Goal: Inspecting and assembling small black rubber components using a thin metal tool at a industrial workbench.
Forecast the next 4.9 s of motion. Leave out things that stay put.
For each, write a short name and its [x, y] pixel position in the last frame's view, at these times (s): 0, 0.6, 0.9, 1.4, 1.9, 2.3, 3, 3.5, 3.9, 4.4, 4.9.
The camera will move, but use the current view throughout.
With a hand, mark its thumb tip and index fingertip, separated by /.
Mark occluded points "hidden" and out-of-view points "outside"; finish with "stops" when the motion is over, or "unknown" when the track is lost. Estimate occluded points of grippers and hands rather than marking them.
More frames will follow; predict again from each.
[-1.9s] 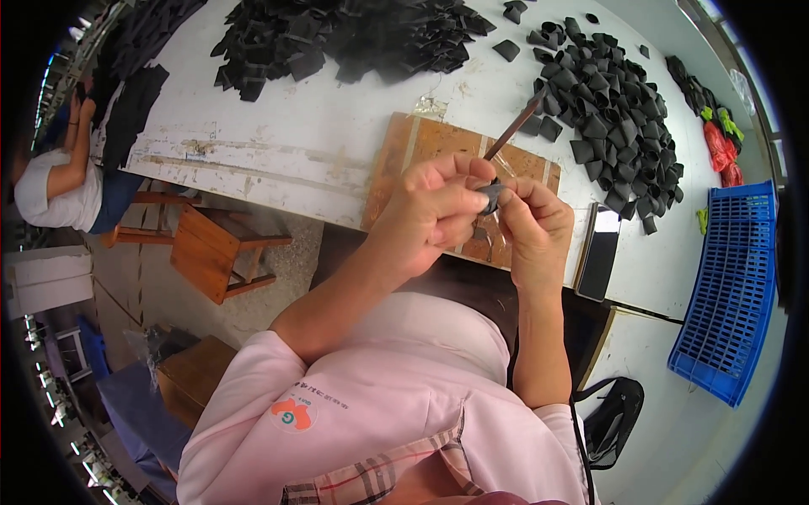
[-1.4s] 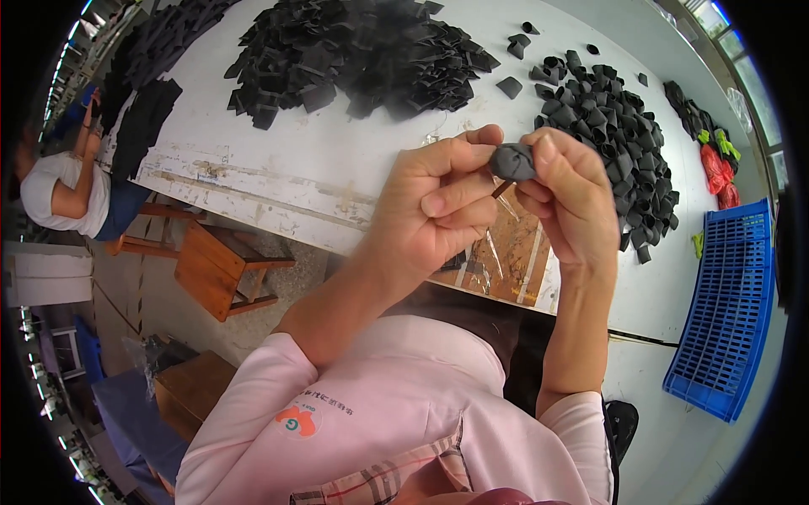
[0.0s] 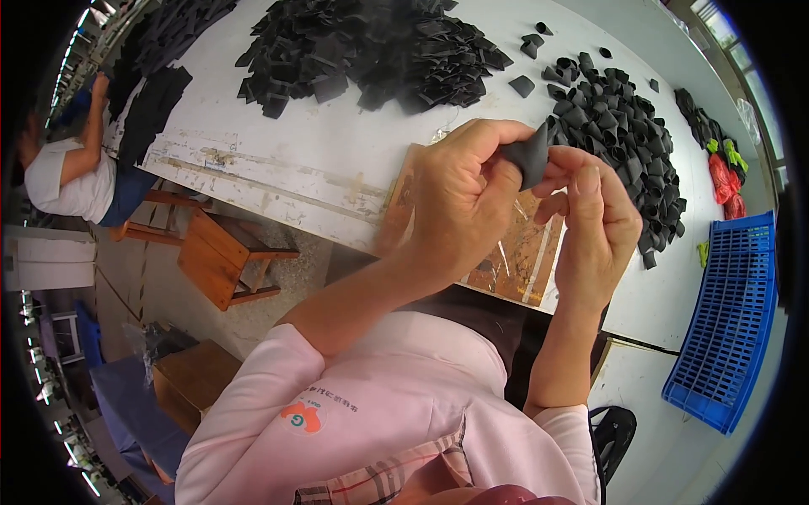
small black fabric sleeve: [530, 154] [560, 151] [547, 146] [519, 155] [528, 163] [531, 159] hidden hidden hidden hidden hidden
small black fabric sleeve: [453, 248] [453, 248] [453, 248] [453, 248] [453, 248] [453, 248] [459, 241] [499, 267] [493, 275] [488, 265] [481, 236]
left hand: [513, 155]/[526, 133] [506, 135]/[513, 111] [530, 144]/[539, 130] [484, 139]/[501, 130] [526, 160]/[542, 156] [521, 157]/[538, 154] [458, 228]/[452, 206] [481, 248]/[486, 237] [484, 259]/[486, 256] [484, 260]/[482, 259] [472, 229]/[473, 220]
right hand: [577, 167]/[560, 157] [572, 160]/[576, 143] [533, 168]/[545, 159] [534, 174]/[546, 175] [529, 187]/[542, 189] [528, 180]/[543, 191] [598, 172]/[579, 168] [509, 243]/[501, 246] [507, 245]/[500, 250] [498, 242]/[500, 241] [491, 243]/[494, 238]

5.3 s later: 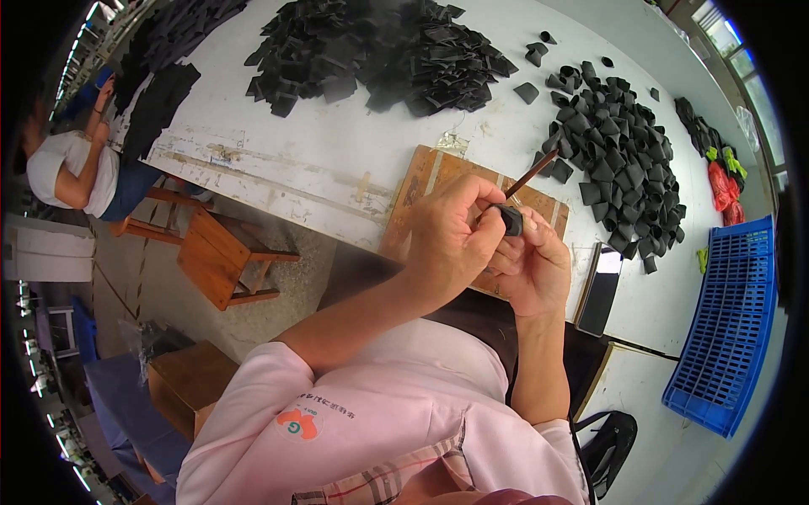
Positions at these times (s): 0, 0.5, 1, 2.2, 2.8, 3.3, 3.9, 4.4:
small black fabric sleeve: [508, 220] [533, 174] [543, 163] [532, 156] [536, 159] [529, 157] hidden hidden
left hand: [485, 213]/[494, 202] [508, 150]/[518, 143] [527, 131]/[528, 128] [518, 149]/[511, 148] [536, 158]/[541, 154] [533, 172]/[527, 166] [437, 154]/[433, 159] [439, 96]/[443, 54]
right hand: [529, 214]/[521, 225] [544, 154]/[528, 182] [512, 183]/[545, 159] [529, 186]/[538, 162] [534, 180]/[537, 170] [543, 174]/[542, 172] [572, 176]/[566, 174] [530, 206]/[533, 203]

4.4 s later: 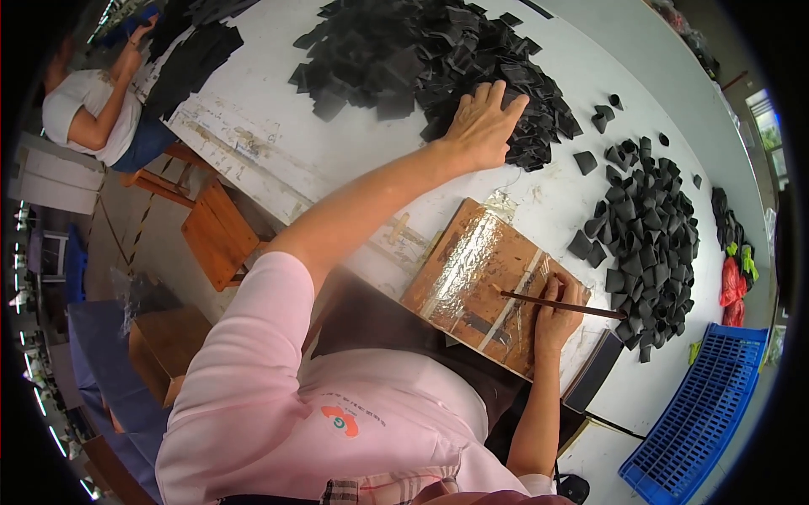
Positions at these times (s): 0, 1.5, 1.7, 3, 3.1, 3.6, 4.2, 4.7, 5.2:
handful of black fabric pieces: [501, 104] [463, 228] [455, 235] [445, 249] stops
small black fabric sleeve: hidden hidden hidden [501, 308] [499, 301] [482, 297] [469, 261] [468, 334] [495, 332]
small black fabric sleeve: hidden hidden hidden hidden hidden [505, 291] [491, 251] [495, 258] [495, 258]
left hand: [501, 141]/[518, 98] [434, 239]/[458, 217] [433, 267]/[463, 226] [468, 299]/[487, 305] [470, 300]/[489, 304] [459, 289]/[468, 282] [420, 248]/[422, 247] [463, 328]/[459, 324] [484, 327]/[491, 315]
right hand: [558, 280]/[561, 277] [557, 277]/[559, 276] [558, 277]/[559, 277] [521, 309]/[505, 307] [513, 299]/[501, 298] [505, 293]/[496, 291] [486, 255]/[472, 274] [465, 327]/[475, 324] [513, 334]/[508, 332]

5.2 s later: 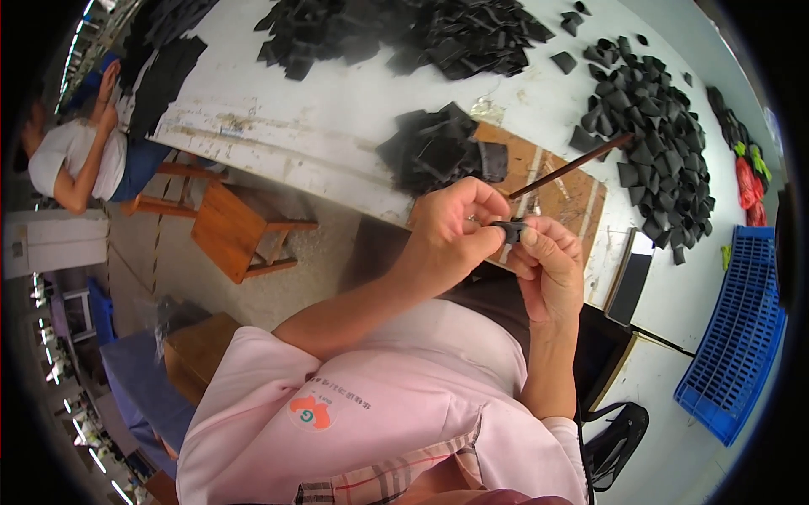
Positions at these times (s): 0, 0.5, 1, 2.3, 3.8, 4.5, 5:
small black fabric sleeve: [509, 231] [580, 142] [593, 159] [589, 141] [584, 146] stops
left hand: [496, 227]/[500, 214] [561, 120]/[568, 118] [588, 142]/[606, 113] [563, 114]/[565, 109] [570, 159]/[571, 148] [552, 154]/[549, 147] [546, 151]/[544, 144]
right hand: [528, 229]/[523, 229] [596, 127]/[587, 162] [575, 182]/[613, 150] [598, 161]/[602, 137] [606, 171]/[602, 144] [597, 176]/[594, 160] [601, 171]/[606, 161]

